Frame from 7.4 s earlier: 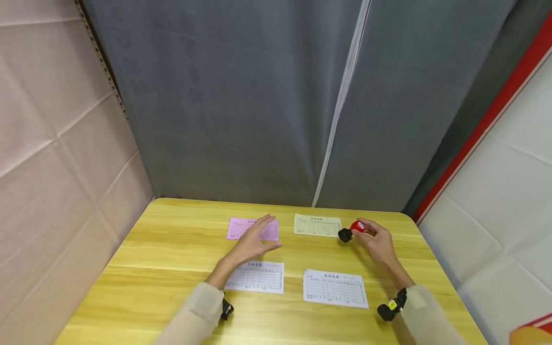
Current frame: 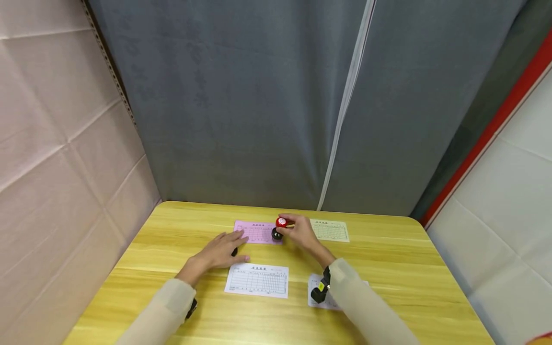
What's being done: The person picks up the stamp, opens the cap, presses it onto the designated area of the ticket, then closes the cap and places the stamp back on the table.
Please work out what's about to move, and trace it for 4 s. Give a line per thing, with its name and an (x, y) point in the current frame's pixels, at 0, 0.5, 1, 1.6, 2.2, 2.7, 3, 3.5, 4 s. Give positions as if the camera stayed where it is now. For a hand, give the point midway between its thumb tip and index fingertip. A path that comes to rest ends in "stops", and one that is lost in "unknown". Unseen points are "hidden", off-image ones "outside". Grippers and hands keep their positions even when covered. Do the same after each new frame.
red-handled stamp with black base: (279, 227) (278, 230) (275, 231) (275, 232) (275, 231) (275, 231) (275, 231) (280, 227) (293, 224)
right hand: (277, 225) (274, 228) (272, 229) (272, 230) (272, 230) (272, 230) (272, 229) (277, 225) (292, 219)

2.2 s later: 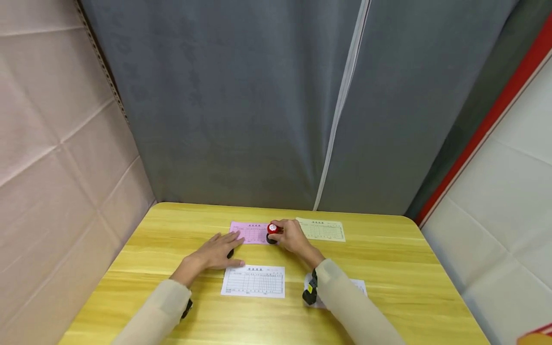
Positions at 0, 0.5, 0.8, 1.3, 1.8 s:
red-handled stamp with black base: (272, 232) (272, 231) (272, 231) (277, 227) (290, 224)
right hand: (269, 231) (269, 230) (269, 229) (274, 225) (289, 220)

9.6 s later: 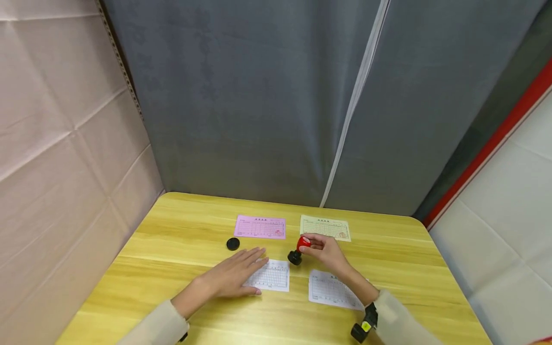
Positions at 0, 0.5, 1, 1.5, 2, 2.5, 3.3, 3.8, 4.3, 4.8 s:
red-handled stamp with black base: (299, 250) (285, 266) (280, 276) (279, 276) (279, 276) (279, 277) (283, 273) (301, 259) (324, 256) (340, 255)
right hand: (301, 245) (283, 263) (275, 275) (276, 277) (276, 276) (275, 276) (280, 271) (303, 255) (327, 251) (344, 249)

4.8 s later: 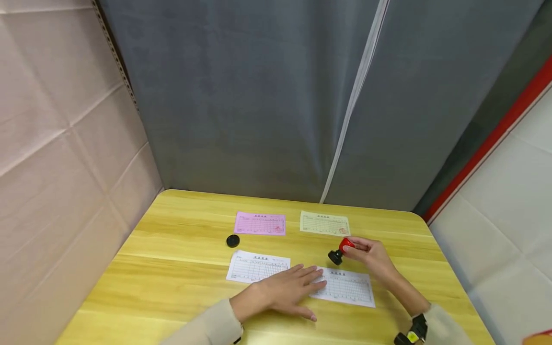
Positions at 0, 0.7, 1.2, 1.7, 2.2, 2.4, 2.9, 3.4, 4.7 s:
red-handled stamp with black base: (341, 251) (351, 257) (358, 265) (359, 273) (357, 278) (357, 279) (357, 280) (356, 279) (357, 269)
white paper ticket: (342, 287) (341, 284) (338, 281) (337, 279) stops
right hand: (345, 246) (356, 251) (361, 258) (360, 270) (356, 280) (357, 281) (357, 282) (357, 281) (359, 267)

